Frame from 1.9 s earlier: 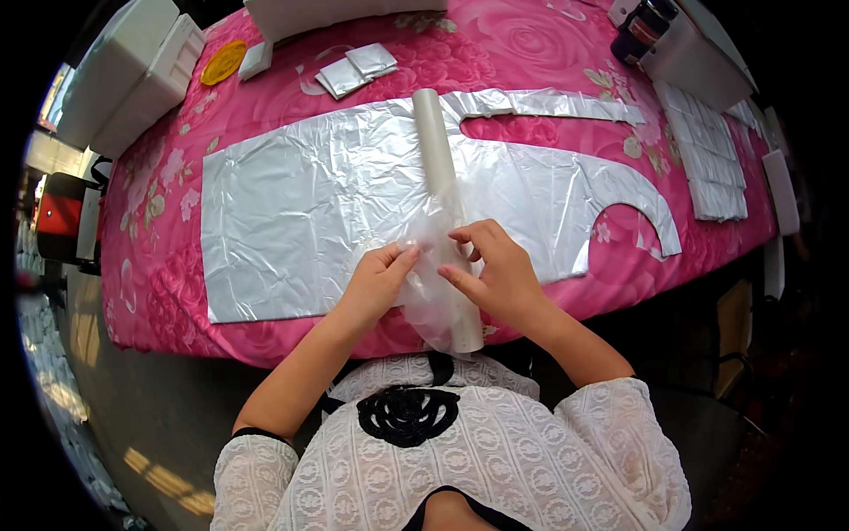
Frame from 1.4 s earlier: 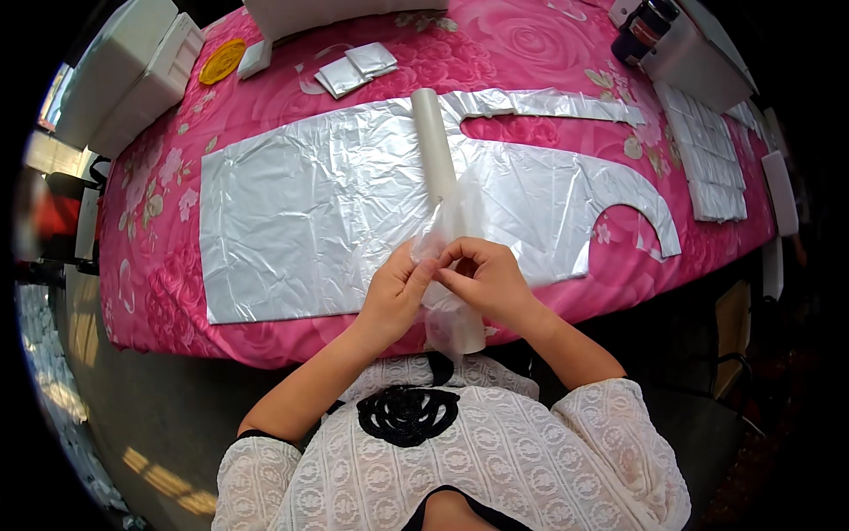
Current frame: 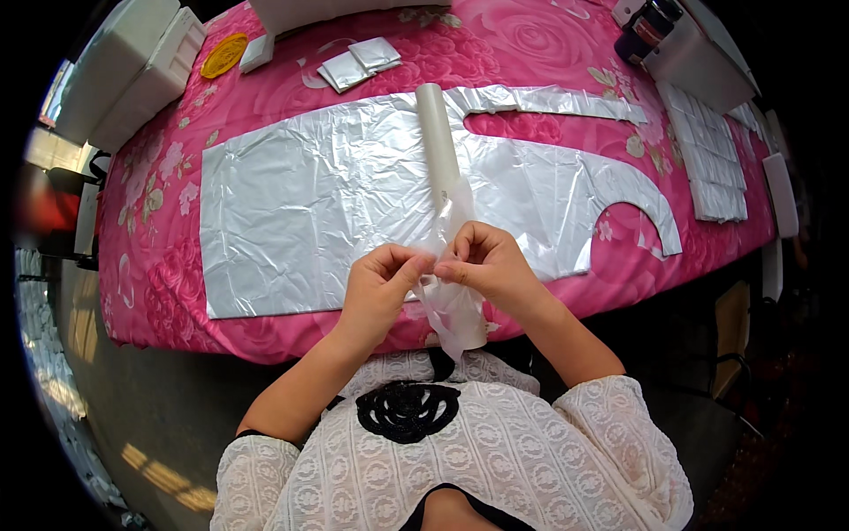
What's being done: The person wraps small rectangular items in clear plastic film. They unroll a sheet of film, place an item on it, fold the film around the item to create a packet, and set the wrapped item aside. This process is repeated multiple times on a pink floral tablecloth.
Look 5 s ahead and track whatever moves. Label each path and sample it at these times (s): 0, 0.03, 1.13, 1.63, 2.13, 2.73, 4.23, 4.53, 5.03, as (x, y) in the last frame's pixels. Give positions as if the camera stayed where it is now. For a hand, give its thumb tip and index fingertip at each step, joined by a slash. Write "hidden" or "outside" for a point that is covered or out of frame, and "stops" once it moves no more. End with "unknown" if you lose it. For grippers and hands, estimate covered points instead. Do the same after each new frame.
white plastic pipe: (448, 210) (448, 210) (451, 211) (454, 211) (454, 214) (453, 213) (450, 206) (454, 208) (410, 216)
translucent plastic apron: (424, 226) (424, 226) (359, 217) (349, 210) (342, 209) (342, 209) (337, 202) (333, 212) (313, 216)
left hand: (421, 259)/(426, 262) (417, 254)/(422, 257) (285, 218)/(289, 219) (233, 197)/(242, 174) (433, 237)/(431, 191) (435, 235)/(429, 192) (284, 195)/(286, 186) (245, 231)/(245, 226) (229, 258)/(215, 239)
right hand: (438, 270)/(459, 259) (439, 268)/(461, 255) (454, 318)/(486, 313) (456, 316)/(483, 313) (454, 319)/(484, 314) (437, 190)/(459, 183) (355, 273)/(335, 194) (438, 243)/(426, 193) (396, 271)/(374, 225)

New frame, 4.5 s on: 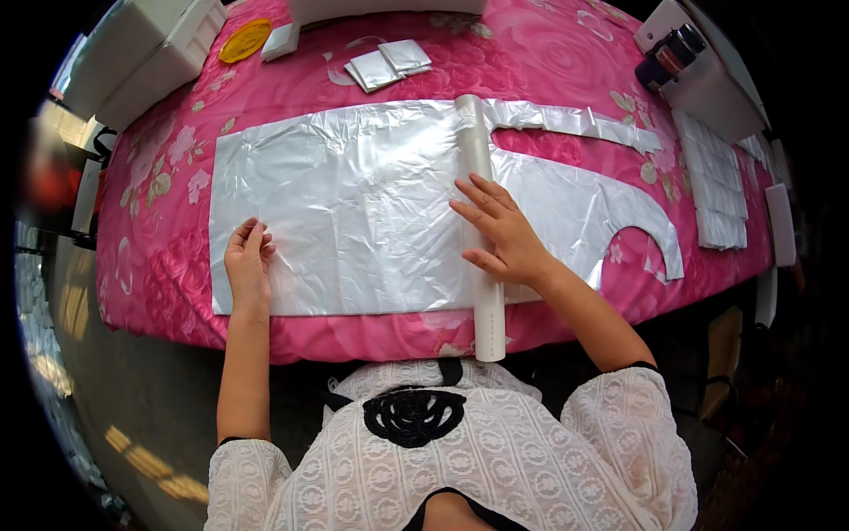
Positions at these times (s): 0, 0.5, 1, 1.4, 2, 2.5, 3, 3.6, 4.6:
white plastic pipe: (483, 223) (439, 227) (319, 232) (259, 230) (263, 207) (357, 192) (372, 198) (340, 191) (347, 206)
translucent plastic apron: (352, 212) (336, 216) (283, 220) (253, 203) (277, 180) (365, 154) (387, 153) (353, 161) (348, 169)
left hand: (259, 224)/(258, 218) (241, 251)/(228, 230) (286, 318)/(273, 293) (293, 339)/(254, 312) (269, 376)/(324, 336) (372, 345)/(379, 314) (393, 338)/(388, 312) (374, 329)/(375, 304) (296, 340)/(391, 343)
right hand: (461, 254)/(453, 203) (417, 279)/(398, 231) (337, 285)/(309, 255) (224, 263)/(219, 248) (250, 221)/(245, 175) (331, 207)/(321, 147) (356, 244)/(358, 224) (374, 291)/(388, 279) (376, 359)/(357, 330)

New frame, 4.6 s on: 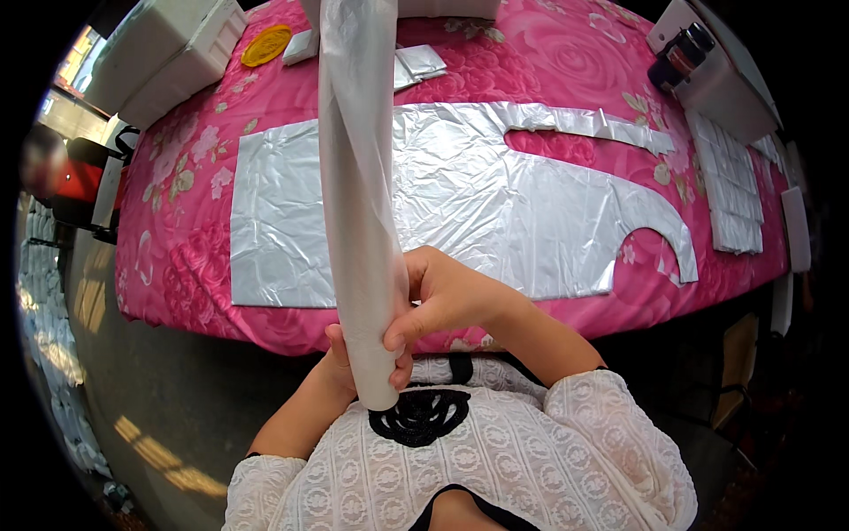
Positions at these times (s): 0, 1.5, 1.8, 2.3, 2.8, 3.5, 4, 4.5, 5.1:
white plastic pipe: (356, 199) (391, 294) (388, 297) (385, 291) (385, 292) (383, 309) (392, 349) (457, 218) (459, 219)
translucent plastic apron: (358, 166) (410, 262) (408, 264) (406, 254) (406, 254) (436, 227) (506, 199) (464, 187) (464, 194)
left hand: (306, 326)/(399, 334) (384, 354)/(370, 343) (380, 353)/(372, 345) (375, 351)/(369, 343) (374, 352)/(369, 346) (365, 361)/(367, 356) (301, 378)/(314, 344) (445, 302)/(455, 251) (455, 338)/(469, 277)
right hand: (381, 345)/(364, 318) (446, 203)/(444, 182) (459, 198)/(451, 190) (478, 164)/(475, 158) (445, 174)/(448, 180) (492, 137)/(496, 143) (562, 116)/(563, 121) (487, 118)/(491, 121) (469, 237)/(463, 196)

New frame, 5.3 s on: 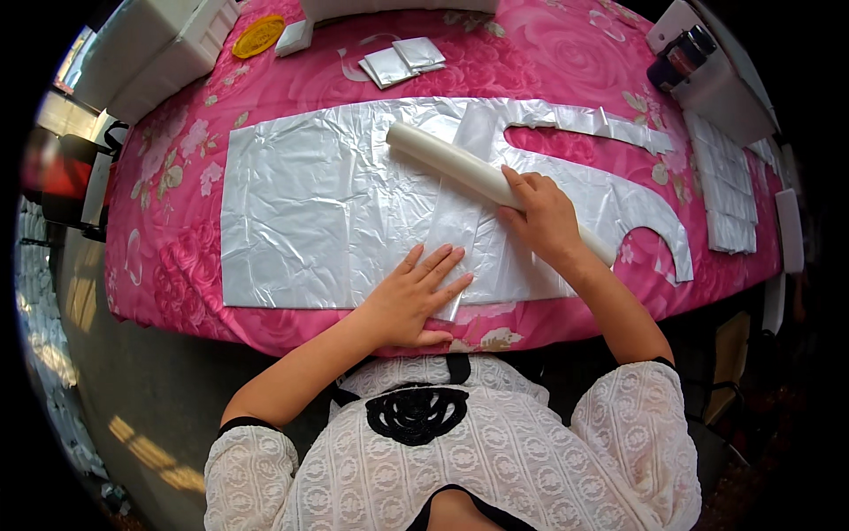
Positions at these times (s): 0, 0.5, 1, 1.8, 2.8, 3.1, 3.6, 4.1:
white plastic pipe: (501, 187) (464, 254) (458, 140) stops
translucent plastic apron: (459, 212) (443, 220) (446, 241) (448, 237) (448, 227) (445, 196) (443, 192) (447, 200)
left hand: (453, 336)/(469, 275) (474, 347)/(478, 289) (425, 361)/(445, 306) (433, 318)/(455, 293) (431, 253)/(434, 234) (443, 264)/(440, 217) (443, 255)/(440, 214) (431, 242)/(443, 221)
right hand: (509, 209)/(510, 167) (479, 264)/(457, 230) (460, 150)/(447, 118) (466, 149)/(448, 115) (466, 242)/(463, 240) (459, 217)/(465, 231) (462, 236)/(445, 206) (477, 224)/(450, 208)

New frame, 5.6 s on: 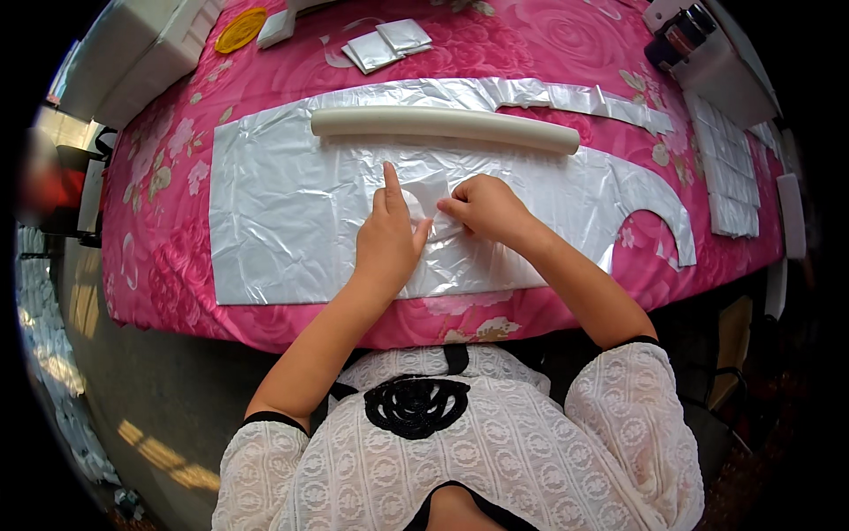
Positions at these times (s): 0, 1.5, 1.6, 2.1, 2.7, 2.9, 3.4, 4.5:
white plastic pipe: (447, 123) (447, 123) (447, 123) (447, 123) (447, 123) (447, 123) (447, 123) (450, 164)
translucent plastic apron: (426, 199) (440, 334) (416, 310) (412, 254) (396, 257) (394, 259) (374, 240) (266, 86)
left hand: (424, 225)/(390, 174) (432, 350)/(447, 304) (413, 321)/(428, 296) (357, 257)/(395, 259) (381, 261)/(374, 238) (373, 255)/(384, 254) (373, 246)/(394, 249) (409, 248)/(401, 195)
right hand: (442, 205)/(459, 221) (461, 279)/(444, 237) (449, 291)/(428, 249) (427, 227)/(423, 226) (411, 242)/(411, 239) (412, 242)/(412, 239) (404, 294)/(398, 280) (469, 193)/(485, 167)

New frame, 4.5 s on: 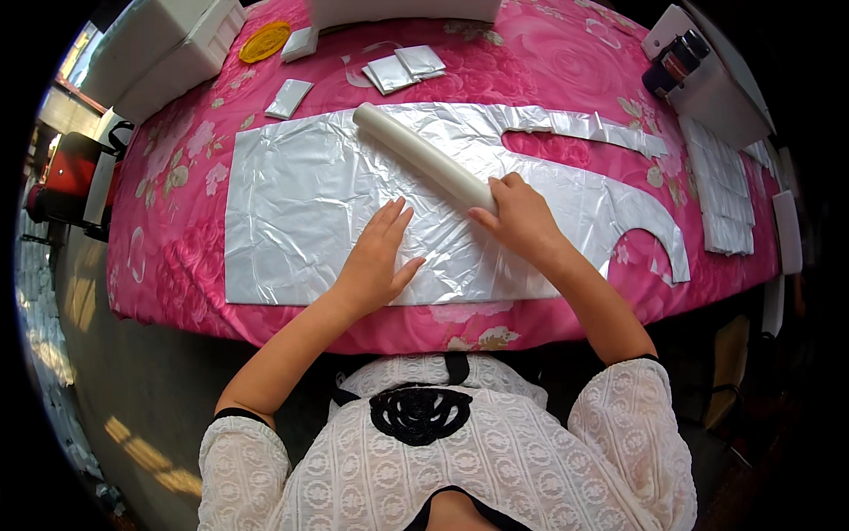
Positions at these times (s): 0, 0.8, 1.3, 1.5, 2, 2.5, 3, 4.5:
white plastic pipe: (458, 183) (467, 228) stops
translucent plastic apron: (435, 206) (436, 205) (442, 207) (448, 206) (447, 234) (437, 241) stops
left hand: (417, 259)/(412, 208) (483, 275)/(482, 219) (483, 277)/(482, 220) (486, 276)/(488, 224) (451, 262)/(453, 254) (398, 261)/(402, 255) (390, 274)/(393, 264) (384, 260)/(390, 248)
right hand: (475, 211)/(490, 187) (642, 212)/(646, 198) (659, 208)/(659, 209) (645, 211)/(642, 214) (465, 374)/(436, 303) (451, 311)/(444, 275) (442, 317)/(433, 289) (553, 244)/(551, 227)

